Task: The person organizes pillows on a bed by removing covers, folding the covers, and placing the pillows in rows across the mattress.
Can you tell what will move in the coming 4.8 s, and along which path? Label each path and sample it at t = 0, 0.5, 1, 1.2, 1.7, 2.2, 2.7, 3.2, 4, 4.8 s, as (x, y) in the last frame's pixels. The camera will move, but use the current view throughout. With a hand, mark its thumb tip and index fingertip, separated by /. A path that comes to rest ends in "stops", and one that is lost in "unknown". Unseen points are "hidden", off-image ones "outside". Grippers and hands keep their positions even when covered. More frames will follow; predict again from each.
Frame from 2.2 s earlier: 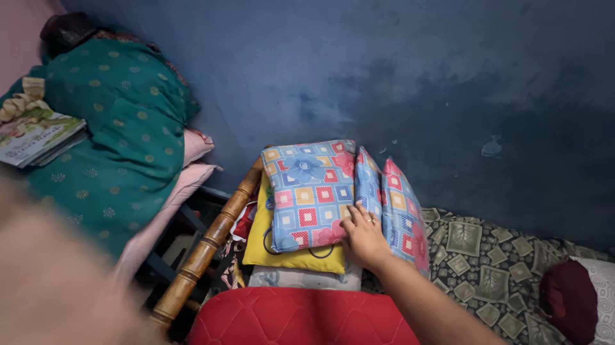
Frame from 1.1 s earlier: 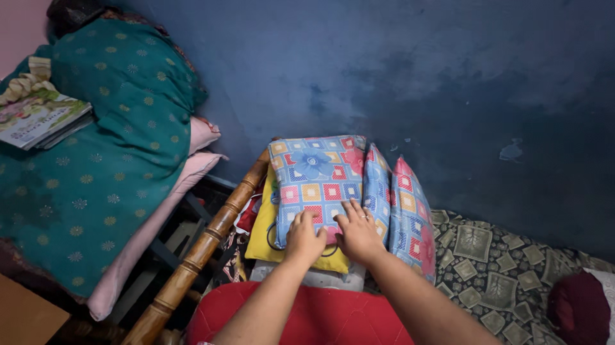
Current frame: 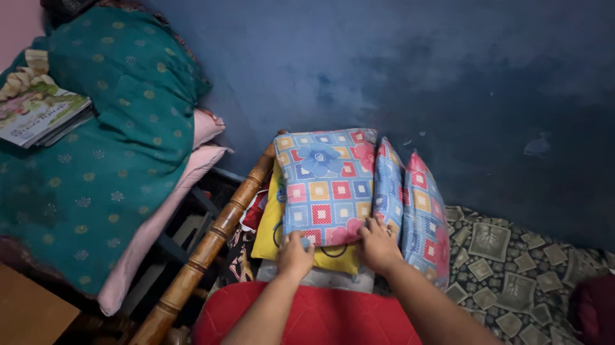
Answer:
blue checkered floral pillow: (326, 188) (322, 188) (337, 182) (374, 195) (398, 225) (410, 203) (348, 200) (356, 206) (357, 198) (377, 255)
blue checkered floral pillow: (388, 190) (388, 190) (388, 190) (436, 210) (507, 255) stops
blue checkered floral pillow: (425, 218) (425, 218) (425, 218) (471, 221) hidden hidden hidden hidden hidden hidden
yellow bicycle-print cushion cover: (271, 235) (271, 235) (271, 235) (308, 212) (308, 214) (335, 212) (350, 282) (387, 273) stops
red satin zippered cushion cover: (254, 212) (254, 212) (254, 212) (254, 212) (254, 212) (254, 212) (254, 212) (254, 212) (266, 202) (297, 225)
left hand: (311, 245)/(300, 233) (307, 238)/(288, 230) (304, 253)/(296, 245) (273, 255)/(254, 247) (289, 248)/(256, 242) (333, 263)/(323, 242) (345, 271)/(347, 258) (260, 242)/(258, 241) (266, 218)/(262, 219) (320, 205)/(329, 187)
right hand: (360, 249)/(361, 232) (354, 258)/(355, 229) (374, 242)/(367, 230) (413, 236)/(412, 230) (419, 275)/(429, 256) (428, 217)/(441, 199) (341, 267)/(341, 239) (344, 286)/(335, 264) (345, 280)/(338, 260) (365, 313)/(347, 280)

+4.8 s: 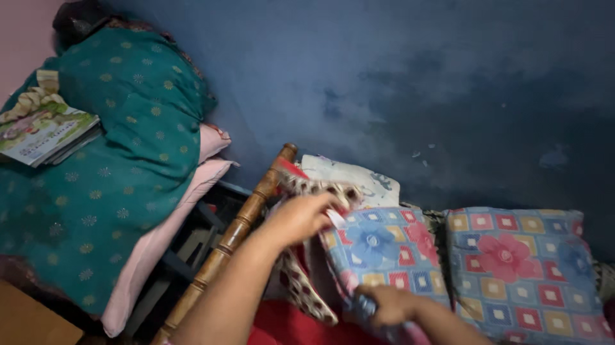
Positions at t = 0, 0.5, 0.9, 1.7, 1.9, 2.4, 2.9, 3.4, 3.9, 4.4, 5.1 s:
blue checkered floral pillow: (389, 268) (404, 303) (404, 303) (404, 303) (404, 303) (400, 253) (395, 263) (481, 249) (443, 299) (405, 313) outside
red satin zippered cushion cover: (309, 240) (321, 267) (286, 251) (321, 250) (324, 251) (323, 242) (315, 246) (314, 248) (294, 237) (296, 236) (290, 240)
left hand: (329, 219)/(338, 200) (310, 200)/(330, 172) (242, 157)/(252, 144) (340, 300)/(323, 274) (338, 298)/(330, 284) (318, 287)/(321, 284) (306, 281)/(306, 264) (304, 280)/(302, 250) (309, 280)/(305, 246) (315, 287)/(310, 269) (308, 288)/(301, 260)
right hand: (376, 329)/(356, 295) (356, 261)/(384, 220) (372, 224)/(370, 212) (372, 289)/(368, 287) (391, 291)/(389, 285) (418, 284)/(426, 281) (431, 269)/(432, 262) (526, 245)/(527, 232) (493, 259)/(488, 252) (426, 273)/(423, 272) (405, 274)/(402, 268)

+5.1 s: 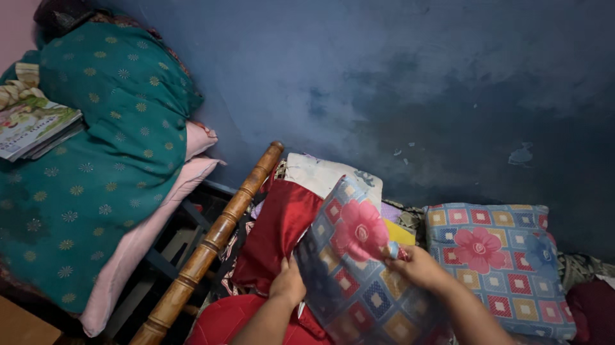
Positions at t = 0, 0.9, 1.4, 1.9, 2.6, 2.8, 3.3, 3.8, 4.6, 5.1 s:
blue checkered floral pillow: (365, 273) (363, 284) (363, 296) (369, 307) (365, 300) (367, 291) (363, 301) (361, 306) (353, 305) outside
red satin zippered cushion cover: (279, 233) (275, 229) (274, 228) (271, 233) (286, 230) (291, 229) (300, 229) (302, 230) (284, 230) (173, 293)
left hand: (297, 282)/(290, 256) (300, 254)/(304, 242) (300, 243)/(301, 237) (298, 234)/(307, 214) (333, 260)/(341, 231) (331, 251)/(331, 230) (337, 259)/(336, 237) (343, 243)/(348, 222) (308, 252)/(302, 242) (238, 268)/(229, 246)
right hand: (389, 265)/(387, 260) (373, 279)/(380, 234) (353, 277)/(353, 254) (355, 281)/(324, 252) (367, 241)/(367, 233) (370, 226)/(365, 226) (354, 246)/(359, 230) (359, 252)/(351, 247) (349, 249)/(341, 224) (278, 274)/(252, 252)

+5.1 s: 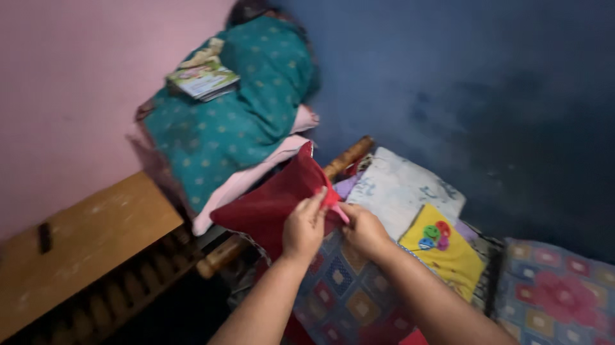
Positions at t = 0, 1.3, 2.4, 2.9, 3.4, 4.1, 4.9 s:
blue checkered floral pillow: (346, 292) (264, 286) (286, 276) (292, 279) (292, 274) (297, 270) (314, 264)
red satin zippered cushion cover: (274, 206) (224, 194) (270, 206) (282, 207) (285, 209) (293, 198) (298, 201)
left hand: (323, 205)/(322, 187) (177, 267)/(174, 256) (204, 253)/(213, 243) (219, 261)/(219, 233) (208, 248)/(218, 229) (213, 246)/(223, 234) (218, 236)/(228, 228)
right hand: (347, 229)/(333, 204) (282, 187)/(281, 169) (337, 212)/(333, 191) (359, 211)/(354, 204) (358, 206)/(349, 203) (355, 204)/(347, 201) (376, 196)/(374, 195)

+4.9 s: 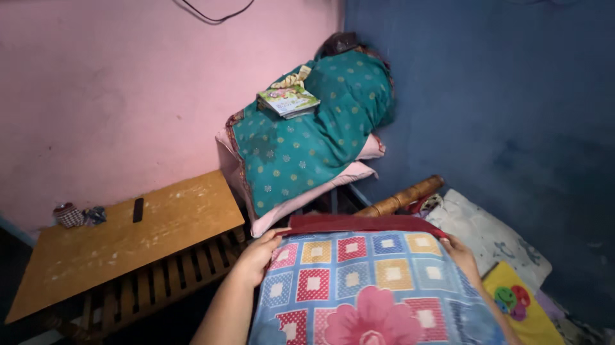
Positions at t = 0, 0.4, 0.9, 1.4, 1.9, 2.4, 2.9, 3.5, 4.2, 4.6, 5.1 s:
blue checkered floral pillow: (365, 292) (362, 295) (360, 296) (359, 296) (356, 299) (368, 297) (365, 302) (355, 304) (355, 306) (354, 310) (359, 313)
red satin zippered cushion cover: (360, 224) (349, 231) (343, 234) (337, 234) (350, 235) (373, 233) (374, 240) (349, 249) (346, 253) (348, 256) (357, 257)
left hand: (280, 238)/(291, 233) (287, 244)/(298, 239) (286, 248)/(280, 244) (284, 238)/(287, 239) (306, 254)/(305, 238) (296, 253)/(290, 239) (300, 255)/(302, 247) (298, 253)/(288, 260) (288, 272)/(287, 274) (283, 280)/(284, 277) (289, 278)/(296, 269)
right hand: (443, 239)/(441, 237) (432, 244)/(428, 243) (418, 251)/(422, 249) (411, 272)/(414, 255) (414, 270)/(425, 264) (436, 263)/(422, 266) (429, 273)/(422, 269) (422, 282)/(422, 279) (420, 286)/(424, 268) (422, 280)/(416, 264) (428, 284)/(421, 266)

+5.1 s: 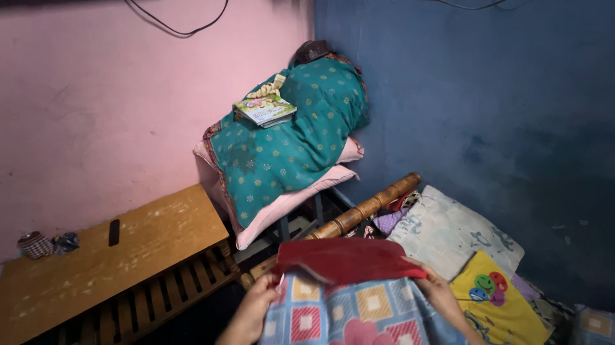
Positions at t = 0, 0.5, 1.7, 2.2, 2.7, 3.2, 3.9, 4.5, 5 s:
blue checkered floral pillow: (351, 316) (348, 310) (352, 309) (353, 309) (354, 314) (360, 321) (366, 319) (365, 312) (352, 288)
red satin zippered cushion cover: (344, 261) (348, 260) (342, 260) (346, 264) (333, 266) (344, 270) (358, 281) (365, 274) (367, 331)
left hand: (278, 289)/(284, 279) (289, 277)/(285, 259) (294, 288)/(292, 275) (293, 282)/(285, 292) (280, 282)/(282, 274) (310, 294)/(295, 288) (301, 300)/(298, 292) (291, 274)/(294, 275) (280, 259)/(290, 261)
right hand: (413, 278)/(405, 262) (413, 276)/(413, 265) (406, 282)/(399, 268) (412, 278)/(412, 272) (408, 280)/(400, 268) (409, 298)/(410, 293) (429, 304)/(426, 292) (426, 286)/(422, 272) (448, 285)/(430, 272)

